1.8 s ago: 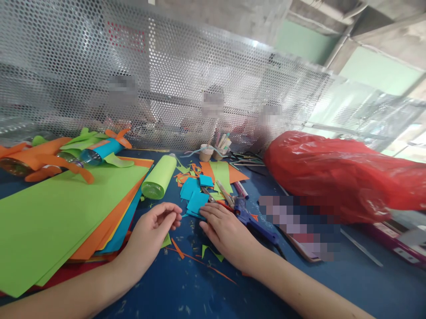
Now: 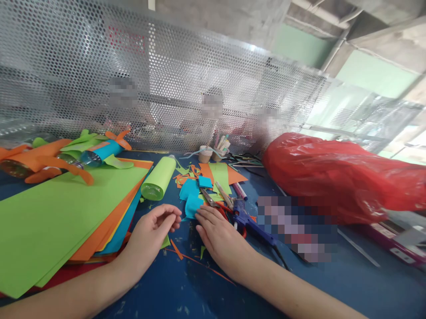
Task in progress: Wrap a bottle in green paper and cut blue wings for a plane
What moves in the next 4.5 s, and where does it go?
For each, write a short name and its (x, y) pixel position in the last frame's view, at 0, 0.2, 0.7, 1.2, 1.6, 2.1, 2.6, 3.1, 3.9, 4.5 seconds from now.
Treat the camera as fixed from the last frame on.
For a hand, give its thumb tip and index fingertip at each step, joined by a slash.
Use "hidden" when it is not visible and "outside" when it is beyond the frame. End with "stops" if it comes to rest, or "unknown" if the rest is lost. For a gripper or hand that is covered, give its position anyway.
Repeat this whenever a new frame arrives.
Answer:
small blue paper rectangle: (193, 206) (192, 202) (185, 204) (191, 204) (202, 201) (199, 213) (189, 227) (167, 271) (163, 274) (164, 274)
left hand: (179, 213)/(181, 214) (180, 210)/(179, 205) (183, 213)/(185, 212) (185, 212)/(184, 211) (180, 197)/(182, 194) (191, 183)/(202, 176) (192, 209)/(187, 208) (156, 297)/(164, 312) (158, 301)/(170, 317) (158, 305)/(167, 314)
right hand: (196, 225)/(191, 215) (198, 221)/(193, 207) (193, 234)/(184, 219) (203, 218)/(191, 215) (210, 210)/(204, 211) (207, 222)/(200, 224) (201, 236)/(195, 238) (179, 298)/(174, 306) (180, 299)/(179, 292) (178, 300)/(171, 307)

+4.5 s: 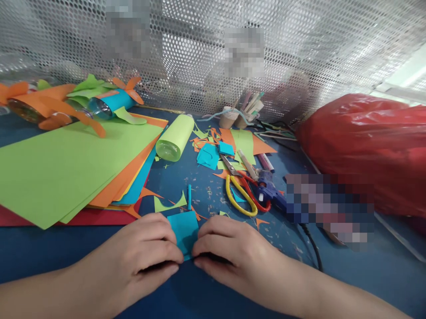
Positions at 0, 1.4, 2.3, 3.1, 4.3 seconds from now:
left hand: (179, 260)/(187, 269) (172, 247)/(178, 253) (172, 247)/(179, 261) (178, 251)/(189, 269) (175, 247)/(181, 260)
right hand: (199, 259)/(191, 263) (197, 255)/(194, 260) (208, 242)/(196, 245) (202, 257)/(195, 261) (204, 260)/(200, 259)

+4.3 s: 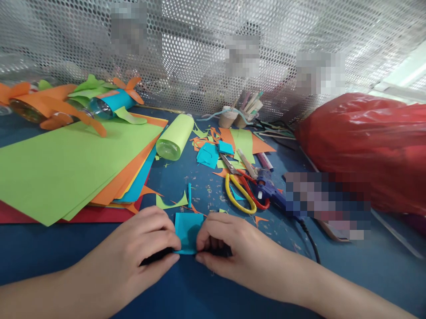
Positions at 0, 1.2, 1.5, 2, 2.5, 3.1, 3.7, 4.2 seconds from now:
small blue paper rectangle: (189, 233) (186, 227) (182, 228) (183, 226) (182, 226) (182, 226) (183, 233) (183, 233)
left hand: (175, 243)/(181, 255) (178, 254)/(185, 251) (175, 244)/(178, 253) (171, 239)/(182, 251) (170, 237)/(176, 248) (166, 238)/(173, 250) (168, 240)/(166, 257) (171, 245)/(171, 257)
right hand: (204, 256)/(200, 255) (198, 247)/(189, 246) (197, 245)/(195, 245) (200, 238)/(199, 241) (198, 235)/(196, 240) (200, 242)/(194, 244) (193, 248)/(192, 251) (192, 248)/(193, 252)

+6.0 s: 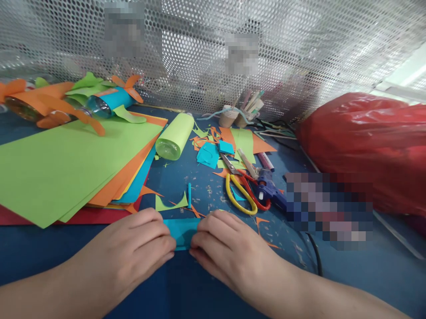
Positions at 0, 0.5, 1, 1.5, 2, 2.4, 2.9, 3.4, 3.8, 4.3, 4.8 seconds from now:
small blue paper rectangle: (181, 233) (182, 237) (183, 237) (183, 236) (184, 235) (186, 240) stops
left hand: (174, 244)/(177, 256) (173, 244)/(175, 262) (168, 248)/(175, 263) (170, 247)/(178, 260) (174, 243)/(174, 262) (170, 248)/(178, 260) (172, 252)/(175, 262) (175, 247)/(178, 260) (175, 248)/(176, 264) (175, 242)/(177, 266) (169, 245)/(179, 260)
right hand: (193, 247)/(195, 251) (195, 244)/(196, 253) (198, 243)/(200, 246) (198, 243)/(193, 251) (196, 246)/(193, 252) (199, 248)/(197, 259) (201, 249)/(200, 255) (201, 249)/(203, 252) (200, 251)/(203, 255) (207, 246)/(208, 256) (207, 244)/(205, 246)

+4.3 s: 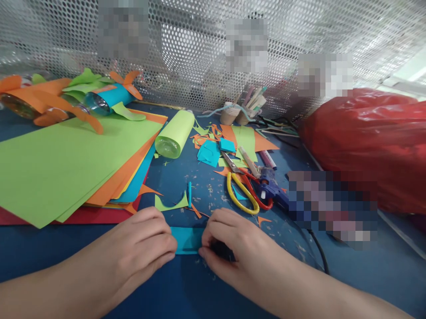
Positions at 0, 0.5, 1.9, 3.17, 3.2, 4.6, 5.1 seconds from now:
left hand: (174, 244)/(176, 268) (168, 246)/(179, 261) (166, 247)/(182, 265) (169, 241)/(181, 256) (168, 241)/(181, 255) (164, 245)/(181, 259) (157, 247)/(182, 251)
right hand: (207, 247)/(209, 257) (208, 244)/(205, 247) (204, 243)/(203, 247) (198, 243)/(197, 250) (198, 243)/(197, 250) (201, 246)/(198, 257) (201, 248)/(196, 255)

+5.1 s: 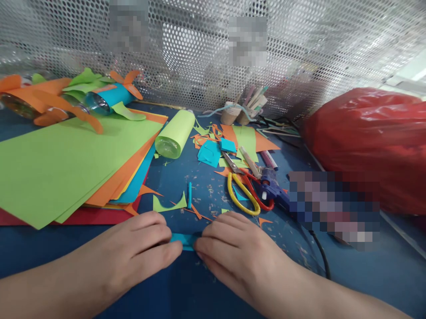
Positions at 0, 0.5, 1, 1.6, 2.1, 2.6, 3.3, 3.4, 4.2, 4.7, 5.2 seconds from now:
small blue paper rectangle: (186, 242) (186, 241) (185, 241) (186, 241) (186, 241) (186, 240) (188, 239) (191, 240) (236, 204) (224, 184) (214, 183)
left hand: (157, 249)/(181, 252) (160, 242)/(180, 259) (160, 246)/(178, 252) (168, 243)/(180, 261) (159, 247)/(180, 249) (164, 238)/(179, 248) (176, 237)/(184, 250) (178, 240)/(181, 255) (211, 221)/(226, 216) (224, 185)/(225, 191) (213, 176)/(209, 181)
right hand: (201, 250)/(196, 257) (203, 248)/(197, 255) (202, 244)/(196, 250) (203, 244)/(199, 253) (203, 240)/(199, 251) (200, 243)/(200, 249) (202, 238)/(200, 247) (202, 240)/(201, 247) (237, 212)/(227, 225) (229, 199)/(223, 213) (221, 198)/(213, 202)

